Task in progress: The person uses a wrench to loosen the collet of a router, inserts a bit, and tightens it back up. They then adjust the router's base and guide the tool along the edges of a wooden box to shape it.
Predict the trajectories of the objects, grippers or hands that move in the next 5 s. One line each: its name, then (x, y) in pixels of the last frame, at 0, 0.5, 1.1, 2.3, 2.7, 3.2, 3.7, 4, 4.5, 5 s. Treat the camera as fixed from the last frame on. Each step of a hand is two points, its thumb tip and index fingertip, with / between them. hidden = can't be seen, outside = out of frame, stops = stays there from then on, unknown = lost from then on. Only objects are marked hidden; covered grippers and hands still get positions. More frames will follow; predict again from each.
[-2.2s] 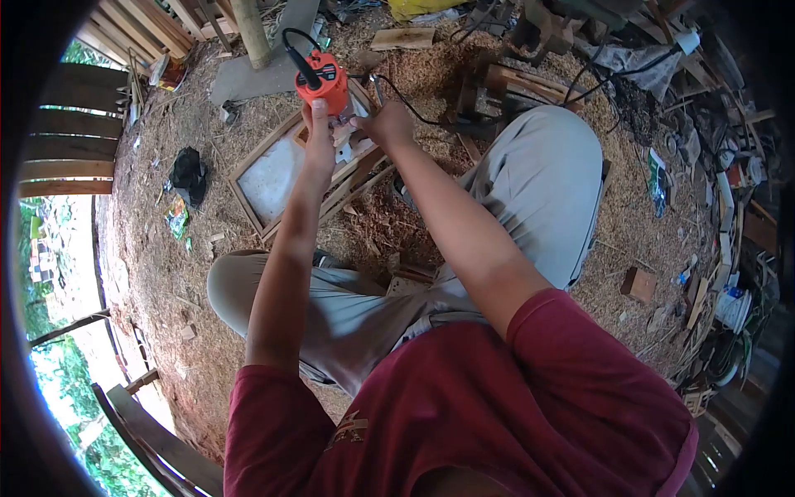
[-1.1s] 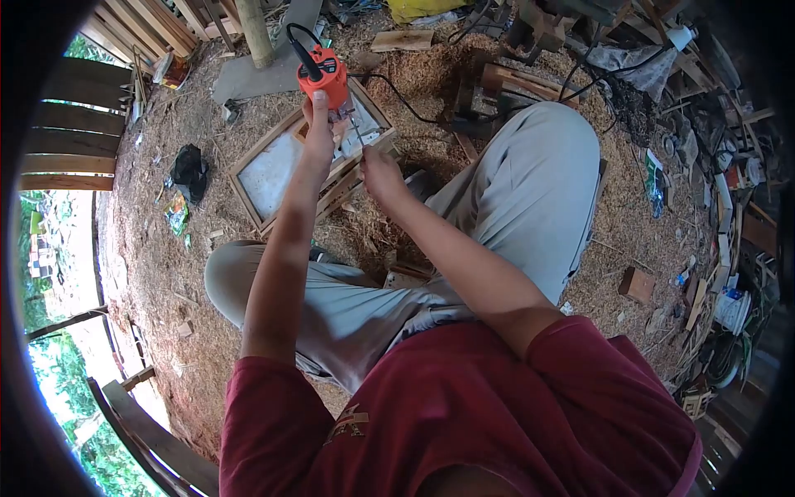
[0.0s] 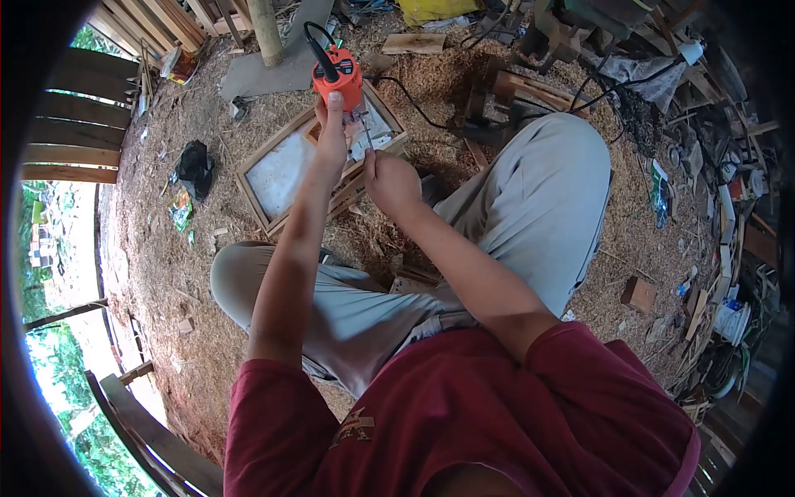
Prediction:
silver open-end wrench: (368, 135) (368, 129) (364, 126) (386, 167) (378, 170) (371, 140) (367, 134) (367, 133) (369, 144) (365, 145)
right hand: (368, 152)/(374, 170) (370, 141)/(377, 152) (361, 139)/(357, 149) (382, 163)/(391, 163) (374, 163)/(382, 163) (372, 155)/(365, 156) (370, 151)/(367, 137) (366, 143)/(364, 125) (365, 171)/(370, 142) (363, 171)/(360, 147)

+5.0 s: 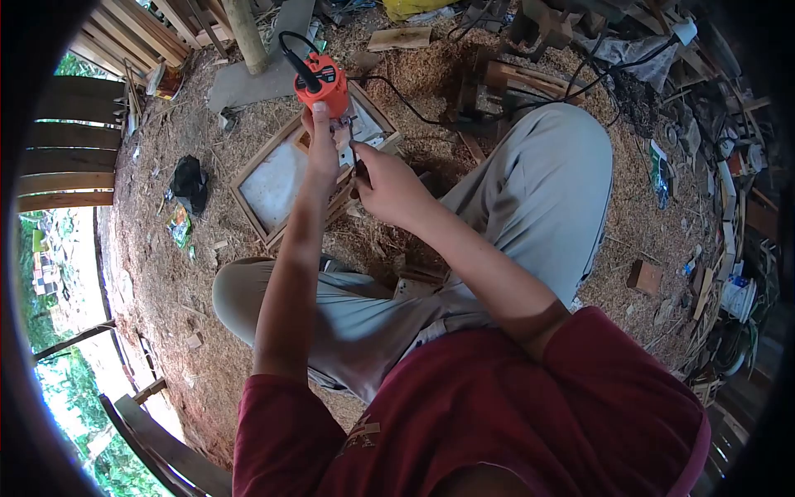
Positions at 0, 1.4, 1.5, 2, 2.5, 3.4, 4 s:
silver open-end wrench: (355, 152) (376, 143) (398, 127) (363, 84) hidden hidden hidden
right hand: (356, 178)/(350, 154) (364, 140)/(364, 139) (380, 126)/(381, 128) (364, 114)/(365, 101) (341, 134)/(341, 102) (346, 136)/(346, 107) (346, 135)/(347, 107)

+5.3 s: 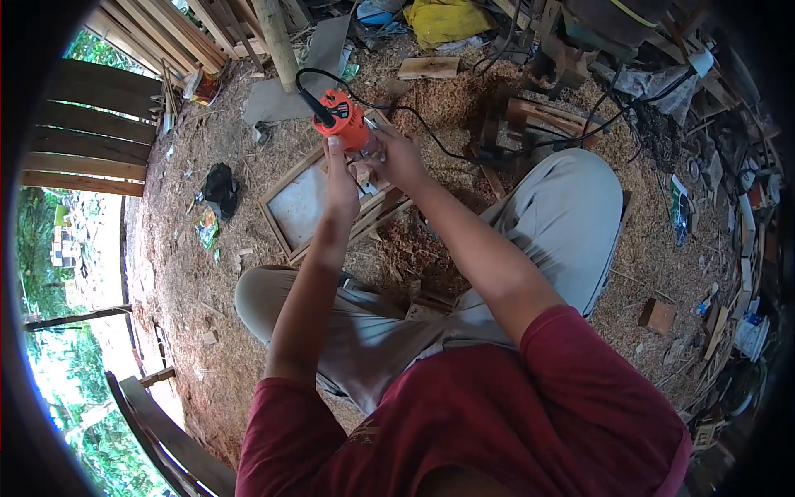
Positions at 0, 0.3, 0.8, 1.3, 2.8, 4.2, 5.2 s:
silver open-end wrench: (371, 125) (377, 118) (413, 170) (397, 173) (385, 175) (386, 173) (392, 167)
right hand: (369, 164)/(369, 136) (385, 142)/(383, 130) (422, 186)/(419, 167) (408, 193)/(404, 172) (390, 192)/(384, 174) (394, 190)/(392, 180) (405, 185)/(398, 165)

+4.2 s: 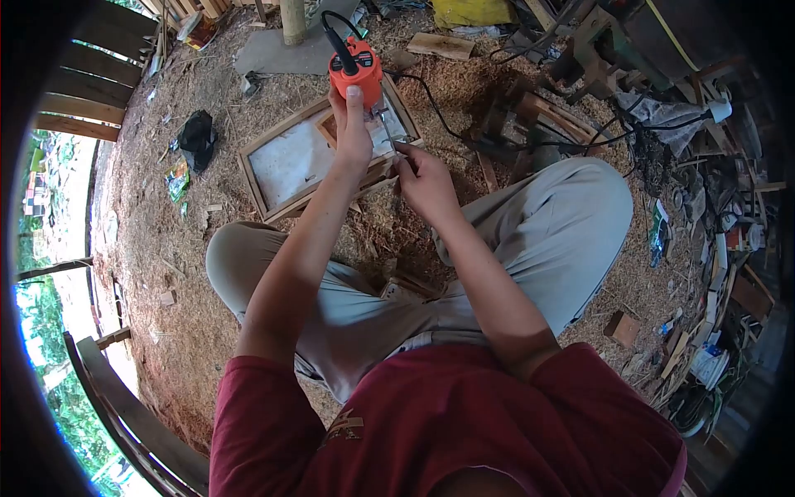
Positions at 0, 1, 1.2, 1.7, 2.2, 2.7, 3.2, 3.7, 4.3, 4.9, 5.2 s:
silver open-end wrench: (391, 140) (400, 135) (398, 130) (392, 135) (392, 137) (392, 137) (390, 134) (390, 136) (389, 126) (405, 139) (401, 127)
left hand: (348, 86)/(347, 81) (349, 85)/(337, 81) (348, 86)/(337, 82) (351, 85)/(347, 78) (350, 85)/(346, 80) (348, 84)/(343, 80) (348, 81)/(344, 76) (347, 80)/(346, 76) (337, 68)/(362, 74) (334, 74)/(362, 79) (345, 77)/(348, 76)
right hand: (398, 160)/(395, 149) (411, 156)/(408, 134) (408, 157)/(405, 134) (396, 158)/(396, 138) (394, 157)/(394, 139) (393, 159)/(394, 140) (392, 154)/(393, 137) (392, 156)/(392, 140) (394, 142)/(392, 130) (409, 138)/(402, 129) (410, 137)/(400, 131)

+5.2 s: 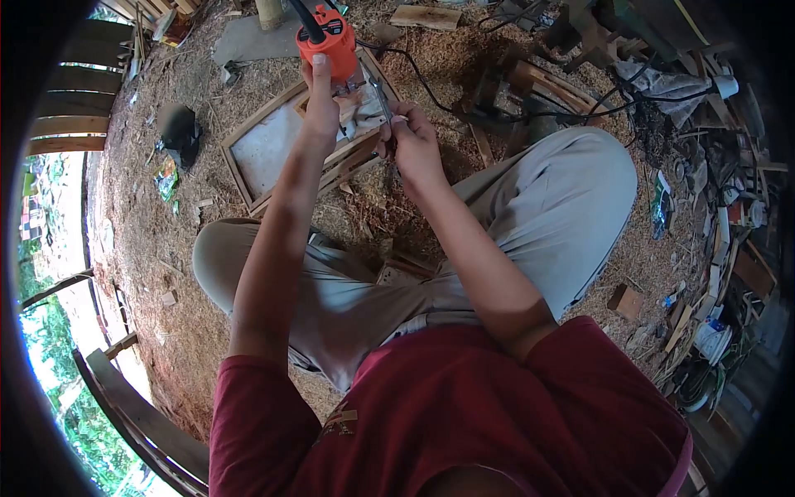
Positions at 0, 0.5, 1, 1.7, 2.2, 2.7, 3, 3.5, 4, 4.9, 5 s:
orange trim router: (329, 48) (333, 47) (334, 49) (338, 48) (337, 51) (338, 50) (336, 51) (338, 49) (337, 52) (328, 73) (328, 75)
silver open-end wrench: (384, 104) (376, 107) (370, 105) (371, 101) (367, 104) (363, 104) (360, 103) (371, 126) (340, 5) (339, 19) (337, 20)
left hand: (318, 57)/(324, 56) (322, 56)/(325, 55) (324, 55)/(323, 52) (326, 59)/(323, 52) (326, 64)/(324, 57) (329, 64)/(323, 56) (326, 64)/(324, 57) (333, 62)/(320, 56) (309, 74)/(341, 58) (354, 145)/(332, 123) (354, 143)/(337, 126)
right hand: (394, 115)/(383, 109) (388, 114)/(372, 128) (376, 116)/(368, 131) (371, 113)/(366, 124) (369, 112)/(363, 128) (365, 113)/(363, 119) (363, 109)/(369, 112) (375, 126)/(377, 133) (315, 78)/(349, 19) (328, 93)/(348, 41) (329, 95)/(348, 43)

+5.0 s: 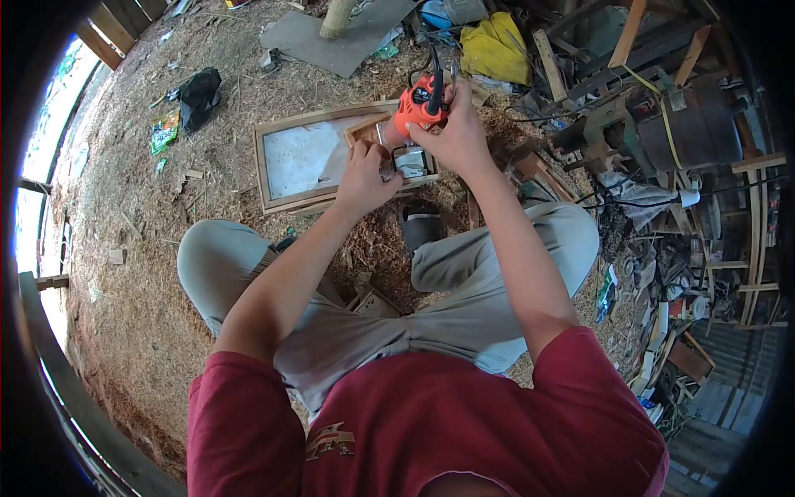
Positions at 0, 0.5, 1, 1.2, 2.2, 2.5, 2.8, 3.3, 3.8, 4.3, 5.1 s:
orange trim router: (417, 111) (416, 108) (417, 103) (399, 106) (280, 109) (341, 131) (374, 179) (381, 177) (387, 176) (385, 176) (388, 184)
silver open-end wrench: (455, 76) (452, 74) (469, 56) (490, 30) hidden hidden (306, 166) stops
small black hex key: hidden (332, 151) (294, 169) stops
left hand: (394, 174)/(384, 154) (343, 162)/(334, 171) (392, 152)/(376, 115) (403, 139)/(391, 113) (268, 113)/(298, 110) (342, 144)/(341, 124) (370, 199)/(378, 158) (373, 178)/(386, 163) (361, 160)/(391, 170) (360, 159)/(388, 168) (365, 159)/(393, 178)
right hand: (411, 127)/(444, 94) (408, 120)/(442, 92) (402, 113)/(450, 80) (391, 94)/(452, 62) (356, 143)/(348, 144) (384, 82)/(378, 73) (414, 100)/(402, 103) (420, 86)/(410, 108) (427, 83)/(411, 88) (421, 89)/(404, 104) (390, 120)/(392, 119)

